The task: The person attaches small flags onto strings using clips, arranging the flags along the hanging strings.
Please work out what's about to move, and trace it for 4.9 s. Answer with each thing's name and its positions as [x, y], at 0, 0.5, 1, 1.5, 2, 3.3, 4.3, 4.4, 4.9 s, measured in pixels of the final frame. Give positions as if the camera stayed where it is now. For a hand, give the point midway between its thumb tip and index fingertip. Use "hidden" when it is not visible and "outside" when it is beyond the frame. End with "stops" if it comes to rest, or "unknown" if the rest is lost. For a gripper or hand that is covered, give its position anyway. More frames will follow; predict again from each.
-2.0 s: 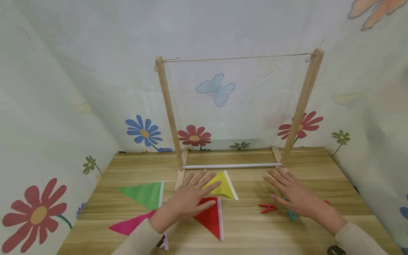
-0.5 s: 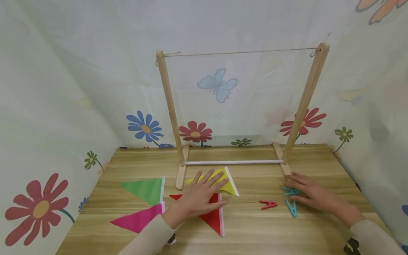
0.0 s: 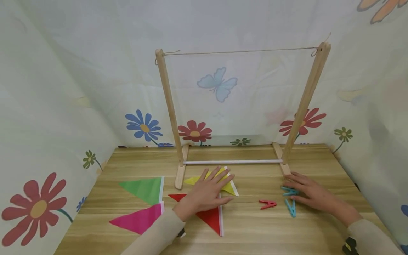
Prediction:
yellow triangular flag: [222, 182] [222, 182] [222, 182] [219, 181] [223, 179] [226, 172] [224, 172] [225, 171] [228, 170]
right hand: [281, 189] [280, 189] [279, 190] [278, 190] [277, 190] [277, 189] [277, 189] [277, 189] [272, 190]

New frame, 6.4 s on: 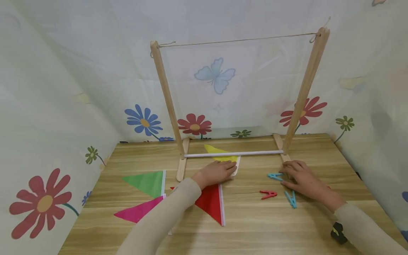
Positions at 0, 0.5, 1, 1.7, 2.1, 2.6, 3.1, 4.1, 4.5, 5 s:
blue clothespin: [275, 176] [275, 176] [275, 176] [275, 175] [275, 175] [274, 176] [274, 176] [275, 165] [272, 162] [270, 156]
left hand: [230, 172] [230, 176] [231, 172] [231, 172] [230, 172] [232, 174] [234, 173] [226, 157] [223, 154] [222, 150]
right hand: [275, 176] [274, 175] [275, 175] [275, 175] [274, 174] [272, 173] [271, 175] [270, 164] [268, 162] [266, 156]

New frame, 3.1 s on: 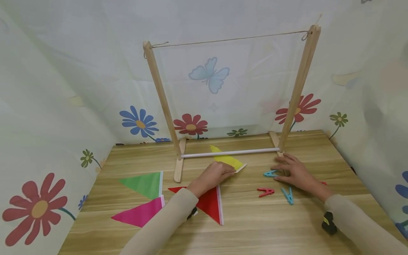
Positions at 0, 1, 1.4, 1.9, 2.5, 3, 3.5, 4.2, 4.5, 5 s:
yellow triangular flag: [229, 160] [228, 159] [229, 158] [228, 156] [230, 153] [234, 149] [236, 142] [240, 127] [243, 124] [243, 117]
blue clothespin: [271, 174] [271, 163] [269, 160] [266, 154] [268, 143] [270, 136] [272, 128] [277, 111] [275, 108] [273, 101]
left hand: [231, 172] [223, 156] [220, 153] [218, 149] [217, 141] [220, 136] [221, 129] [224, 111] [226, 106] [227, 98]
right hand: [268, 172] [267, 161] [265, 160] [263, 154] [267, 143] [269, 137] [269, 130] [276, 114] [275, 111] [272, 104]

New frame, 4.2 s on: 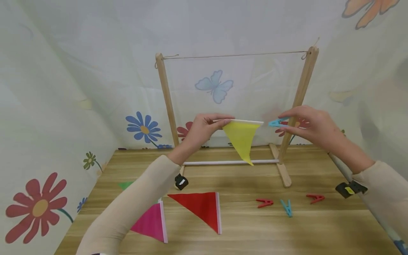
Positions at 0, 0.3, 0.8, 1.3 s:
yellow triangular flag: [242, 136] [244, 134] [245, 127] [247, 120]
blue clothespin: [277, 123] [276, 120] [274, 114] [277, 104]
left hand: [227, 121] [229, 116] [230, 109] [231, 102]
right hand: [276, 126] [275, 122] [273, 116] [278, 106]

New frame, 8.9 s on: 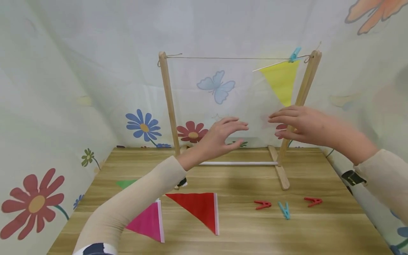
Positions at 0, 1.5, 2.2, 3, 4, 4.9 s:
red triangular flag: [201, 208] [201, 208] [201, 208] [205, 201] [205, 192] [200, 185]
red clothespin: [263, 205] [263, 205] [263, 205] [262, 196] stops
left hand: [240, 135] [214, 165] [214, 194] [214, 207] [219, 198] [213, 191]
right hand: [268, 130] [258, 179] [254, 197] [257, 199] [260, 194] [260, 193]

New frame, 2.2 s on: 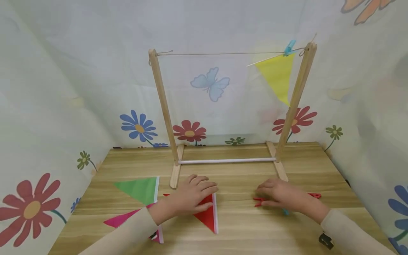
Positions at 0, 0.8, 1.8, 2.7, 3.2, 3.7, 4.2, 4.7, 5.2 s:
red triangular flag: [202, 208] [202, 202] [202, 192] [197, 186] [197, 185] [196, 184] [197, 184] [203, 180] [203, 178]
red clothespin: [261, 203] [261, 195] [263, 193] [262, 193] [262, 193] [262, 192] [262, 192] [260, 187] [261, 182]
left hand: [211, 194] [212, 207] [217, 198] [210, 191] [210, 192] [211, 195] [211, 194] [208, 189] [209, 185]
right hand: [253, 196] [255, 198] [258, 192] [259, 192] [259, 192] [258, 192] [259, 192] [257, 186] [256, 182]

